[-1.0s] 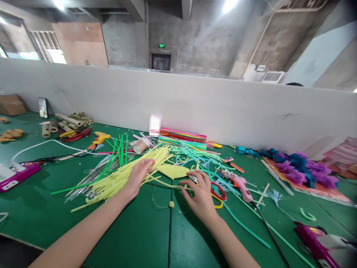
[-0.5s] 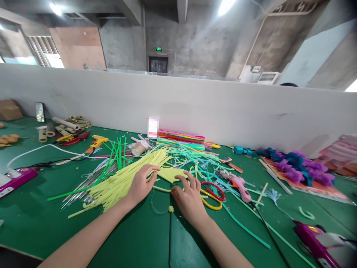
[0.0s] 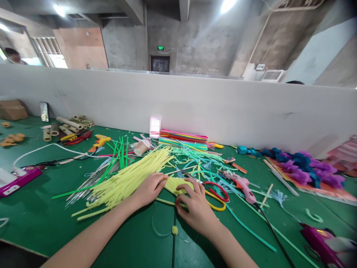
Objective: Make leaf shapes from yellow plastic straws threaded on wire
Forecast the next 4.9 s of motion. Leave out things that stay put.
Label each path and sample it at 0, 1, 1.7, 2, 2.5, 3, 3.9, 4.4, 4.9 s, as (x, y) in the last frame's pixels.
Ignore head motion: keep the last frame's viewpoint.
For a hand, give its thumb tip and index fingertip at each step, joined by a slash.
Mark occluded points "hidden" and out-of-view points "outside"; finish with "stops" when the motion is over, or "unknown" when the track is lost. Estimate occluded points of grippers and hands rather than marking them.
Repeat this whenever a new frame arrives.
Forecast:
yellow straw leaf on wire frame: (175, 185) (174, 190) (178, 191) (179, 191) (179, 190) (176, 187) (172, 190) (168, 188) (167, 190)
left hand: (166, 181)/(171, 178) (163, 178)/(169, 178) (175, 200)/(175, 198) (175, 200)/(176, 200) (174, 199)/(173, 199) (167, 182)/(169, 176) (163, 176)/(163, 184) (168, 182)/(169, 179) (169, 185)/(168, 179)
right hand: (179, 202)/(178, 204) (180, 198)/(178, 184) (183, 198)/(184, 198) (184, 199)/(184, 201) (185, 195)/(187, 197) (184, 201)/(185, 184) (192, 186)/(186, 184) (191, 190)/(183, 186) (193, 184)/(189, 177)

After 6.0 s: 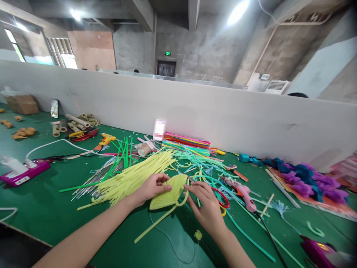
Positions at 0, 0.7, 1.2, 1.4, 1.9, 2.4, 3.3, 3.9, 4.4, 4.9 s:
left hand: (174, 188)/(171, 182) (172, 186)/(170, 181) (172, 186)/(171, 181) (172, 186)/(170, 180) (172, 186)/(170, 180) (168, 175)/(171, 179) (169, 181)/(171, 179) (172, 187)/(174, 179) (172, 191)/(174, 178) (172, 209)/(176, 177)
right hand: (189, 195)/(183, 186) (181, 201)/(181, 195) (176, 206)/(180, 200) (176, 206)/(176, 199) (175, 207)/(179, 199) (177, 206)/(180, 193) (187, 198)/(181, 192) (178, 206)/(178, 201) (179, 204)/(180, 202) (183, 202)/(180, 196)

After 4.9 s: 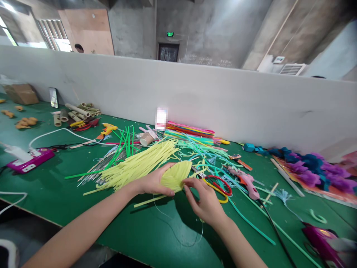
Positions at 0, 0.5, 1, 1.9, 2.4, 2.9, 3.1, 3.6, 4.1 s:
yellow straw leaf on wire frame: (174, 177) (175, 177) (174, 172) (168, 185) (166, 187) (164, 199) (164, 199) (162, 201) (160, 203)
left hand: (175, 196)/(180, 165) (176, 196)/(179, 165) (175, 189)/(177, 160) (179, 192)/(176, 170) (179, 190)/(174, 168) (178, 209)/(182, 189) (178, 210)/(181, 189) (177, 213)/(180, 195) (180, 196)/(182, 195)
right hand: (186, 190)/(183, 184) (187, 183)/(187, 180) (188, 181)/(189, 178) (181, 187)/(179, 177) (191, 180)/(188, 176) (188, 180)/(185, 185) (189, 180)/(186, 183) (186, 187)/(186, 183) (183, 186)/(183, 184)

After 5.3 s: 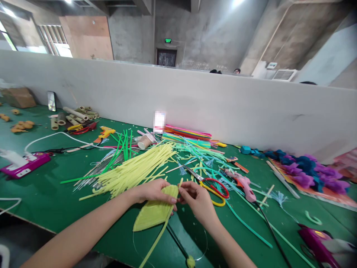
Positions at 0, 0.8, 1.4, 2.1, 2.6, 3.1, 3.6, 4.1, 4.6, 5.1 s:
yellow straw leaf on wire frame: (157, 208) (158, 208) (162, 199) (162, 199) (163, 199) (163, 200) (162, 201) (163, 199) (166, 192) (167, 190)
left hand: (177, 202)/(178, 201) (174, 208)/(179, 195) (176, 204)/(176, 190) (172, 213)/(177, 193) (173, 212)/(179, 194) (174, 211)/(177, 191) (173, 212)/(177, 191) (176, 208)/(178, 193) (158, 122)/(154, 115) (163, 119)/(156, 112)
right hand: (179, 188)/(179, 189) (173, 207)/(177, 189) (172, 203)/(179, 183) (175, 202)/(179, 181) (176, 201)/(179, 183) (175, 206)/(179, 183) (178, 200)/(179, 183) (183, 188)/(184, 179) (184, 182)/(186, 180) (184, 178)/(184, 178)

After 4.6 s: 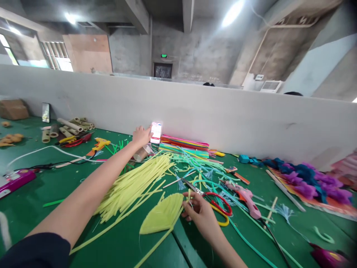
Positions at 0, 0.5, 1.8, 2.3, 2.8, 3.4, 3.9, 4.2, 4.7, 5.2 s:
yellow straw leaf on wire frame: (163, 214) (164, 210) hidden hidden hidden (164, 207) (170, 209) (168, 206) (167, 209) (168, 211)
left hand: (154, 133)/(151, 126) (159, 129)/(153, 123) (153, 143)/(152, 139) (154, 142)/(152, 139) (151, 138)/(150, 136) (164, 142)/(166, 140) (180, 216)/(181, 201) (178, 209)/(179, 193) (179, 216)/(181, 195) (178, 218)/(181, 201)

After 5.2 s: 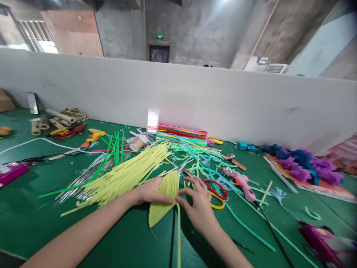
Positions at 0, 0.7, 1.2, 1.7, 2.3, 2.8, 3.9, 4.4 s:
yellow straw leaf on wire frame: (165, 198) (161, 191) (166, 190) (182, 170) (176, 171) (175, 171) (178, 169) (183, 169)
left hand: (175, 204)/(178, 188) (173, 192)/(173, 176) (171, 186)/(176, 182) (181, 193)/(179, 185) (178, 181)/(179, 190) (177, 182)/(175, 191) (177, 179)/(176, 183) (174, 174)/(177, 185)
right hand: (179, 196)/(178, 197) (195, 181)/(194, 179) (172, 201)/(171, 205) (187, 180)/(183, 183) (181, 183)/(176, 185) (181, 181)/(178, 188) (183, 178)/(180, 181) (184, 178)/(179, 182)

